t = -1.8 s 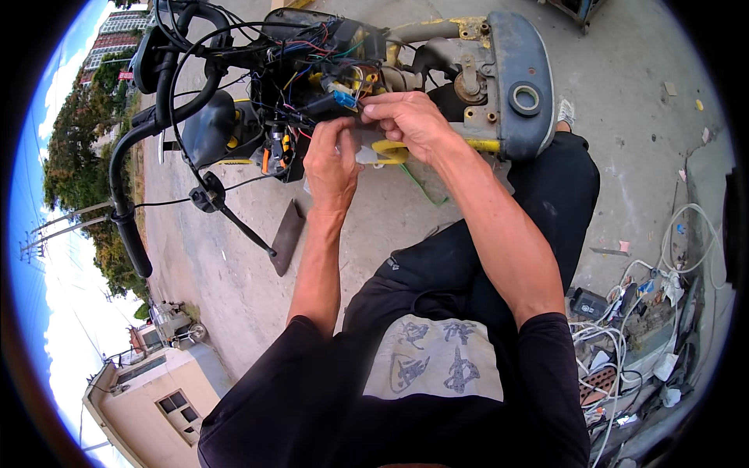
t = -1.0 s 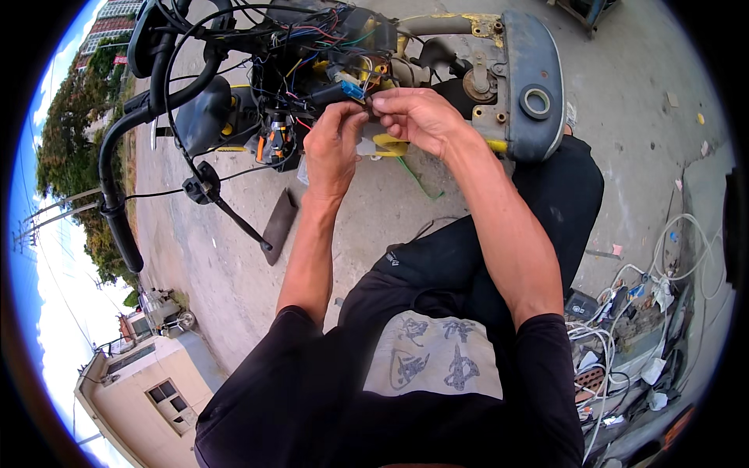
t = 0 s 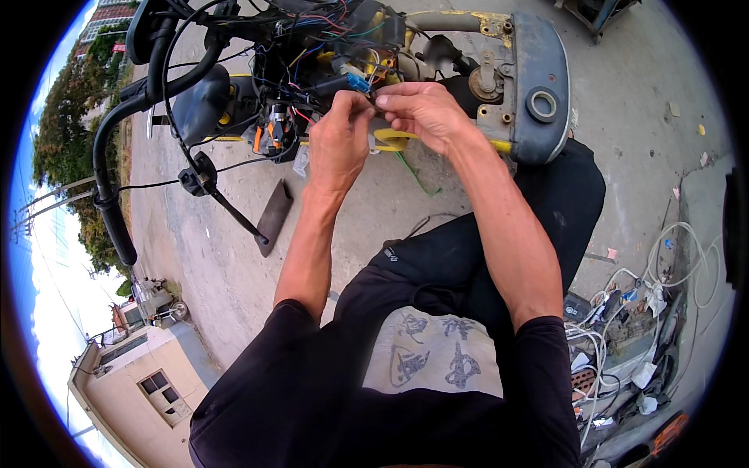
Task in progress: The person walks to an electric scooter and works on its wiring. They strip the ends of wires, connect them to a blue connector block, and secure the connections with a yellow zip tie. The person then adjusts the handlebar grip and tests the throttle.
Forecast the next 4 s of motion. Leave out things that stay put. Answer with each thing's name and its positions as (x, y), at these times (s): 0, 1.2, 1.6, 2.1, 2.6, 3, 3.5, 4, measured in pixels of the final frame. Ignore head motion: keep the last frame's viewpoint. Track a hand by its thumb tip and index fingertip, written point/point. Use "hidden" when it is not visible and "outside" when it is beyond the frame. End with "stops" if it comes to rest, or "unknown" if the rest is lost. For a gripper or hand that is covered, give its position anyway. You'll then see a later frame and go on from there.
blue connector block with wires: (358, 83) (359, 83) (357, 83) (358, 82) (355, 82) (364, 82) (368, 82) (382, 80)
left hand: (368, 111)/(361, 105) (369, 111)/(369, 101) (363, 101)/(358, 99) (354, 104)/(337, 100) (363, 97)/(341, 83) (376, 98)/(354, 83) (376, 110)/(387, 115) (387, 122)/(396, 132)
right hand: (380, 99)/(378, 97) (384, 105)/(391, 104) (402, 93)/(413, 97) (379, 98)/(383, 85) (379, 107)/(375, 104) (398, 114)/(395, 113) (390, 116)/(403, 116) (374, 89)/(394, 92)

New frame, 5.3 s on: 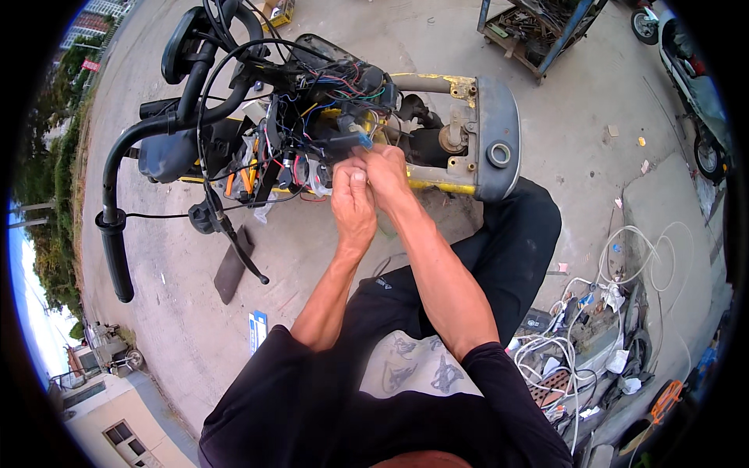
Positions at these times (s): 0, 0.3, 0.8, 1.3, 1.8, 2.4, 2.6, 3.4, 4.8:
left hand: (356, 170)/(363, 172) (360, 170)/(364, 173) (348, 177)/(354, 155) (337, 194)/(344, 160) (337, 187)/(343, 150) (346, 186)/(357, 165) (350, 183)/(362, 159) (362, 172)/(361, 161) (332, 173)/(328, 158)
right hand: (354, 150)/(353, 158) (356, 144)/(351, 150) (394, 170)/(391, 168) (350, 148)/(343, 146) (353, 146)/(348, 142) (387, 170)/(379, 166) (407, 177)/(399, 172) (449, 200)/(442, 191) (446, 197)/(438, 187)

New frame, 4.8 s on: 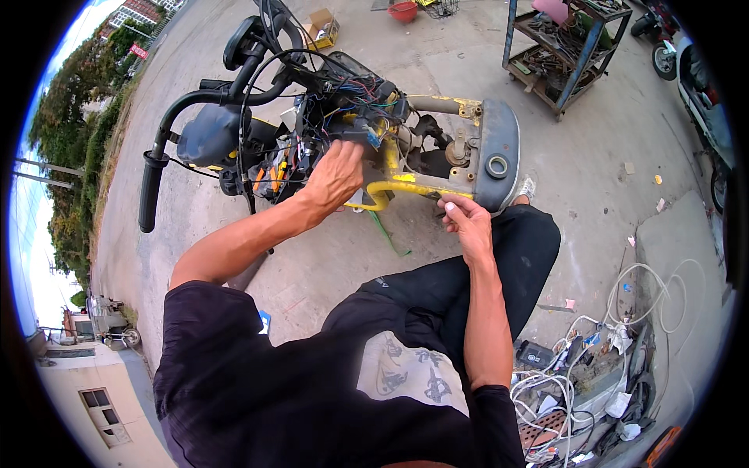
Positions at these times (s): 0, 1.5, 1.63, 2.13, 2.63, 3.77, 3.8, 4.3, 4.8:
left hand: (347, 172)/(346, 160) (339, 180)/(331, 158) (328, 157)/(300, 131) (304, 107)/(293, 91) (298, 106)/(291, 93) (294, 109)/(296, 98) (296, 111)/(296, 98) (322, 161)/(314, 138) (244, 154)/(250, 129)
right hand: (447, 205)/(441, 197) (446, 201)/(440, 194) (439, 181)/(434, 174) (356, 88)/(358, 74) (352, 80)/(353, 71) (317, 52)/(325, 41) (317, 54)/(323, 44) (299, 61)/(292, 53) (297, 79)/(300, 61)

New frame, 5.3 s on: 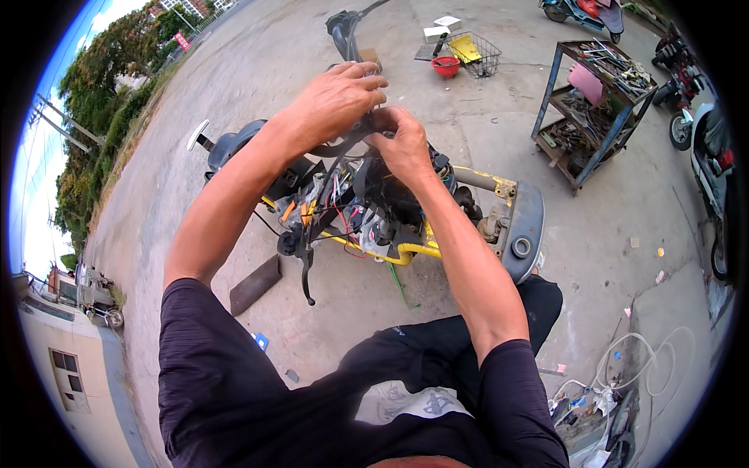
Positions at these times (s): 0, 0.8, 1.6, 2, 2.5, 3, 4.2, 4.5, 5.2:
left hand: (357, 103)/(375, 96) (360, 98)/(360, 97) (365, 92)/(366, 93) (356, 108)/(362, 105) (354, 109)/(365, 106) (358, 115)/(363, 106) (356, 118)/(362, 110) (355, 124)/(361, 115) (347, 123)/(361, 110)

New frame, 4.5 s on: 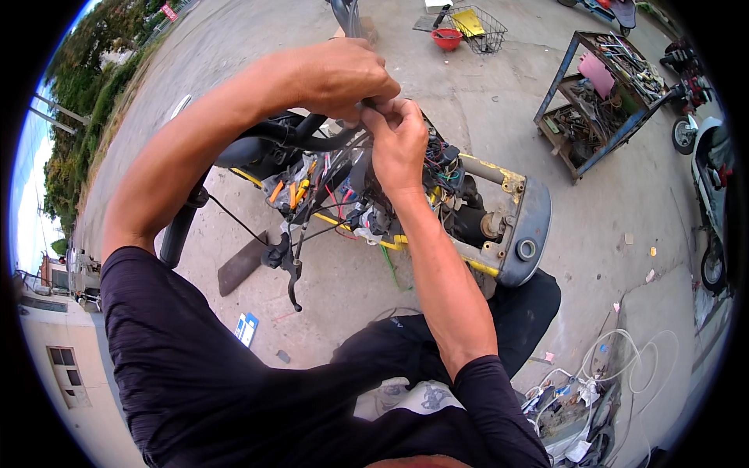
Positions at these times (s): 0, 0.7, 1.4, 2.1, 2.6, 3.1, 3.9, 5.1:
right hand: (365, 113)/(380, 109) (371, 118)/(373, 113) (371, 115)/(367, 107) (367, 114)/(363, 107) (367, 113)/(370, 106) (368, 112)/(375, 111) (363, 105)/(365, 96) (354, 107)/(349, 93)

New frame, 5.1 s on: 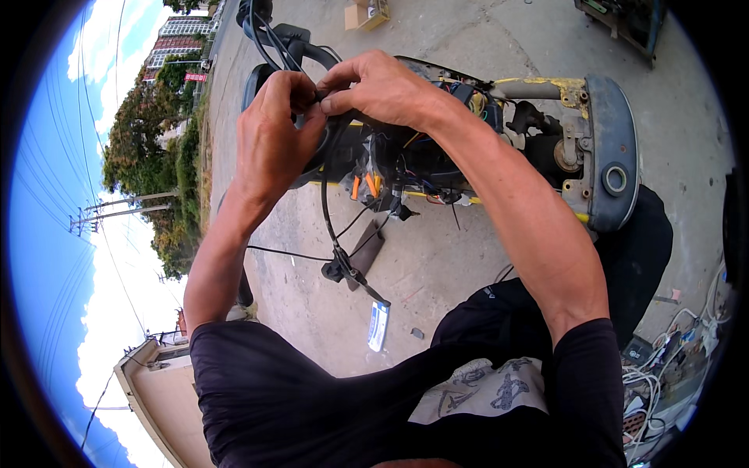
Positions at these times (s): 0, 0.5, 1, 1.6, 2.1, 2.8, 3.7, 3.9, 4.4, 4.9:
bundle of black control cables: (318, 98) (320, 100) (319, 98) (322, 94) (320, 96) (321, 98) (334, 94) stops
left hand: (314, 106)/(307, 89) (309, 107)/(302, 95) (313, 107)/(304, 97) (314, 108)/(317, 90) (312, 103)/(313, 86) (307, 98)/(310, 89) (316, 87)/(318, 84) (314, 86)/(313, 84) (317, 86)/(313, 82) (320, 104)/(309, 96)
right hand: (326, 108)/(321, 94) (324, 102)/(315, 93) (323, 100)/(317, 98) (322, 99)/(326, 101) (327, 93)/(325, 101) (324, 106)/(328, 101) (336, 99)/(338, 92) stops

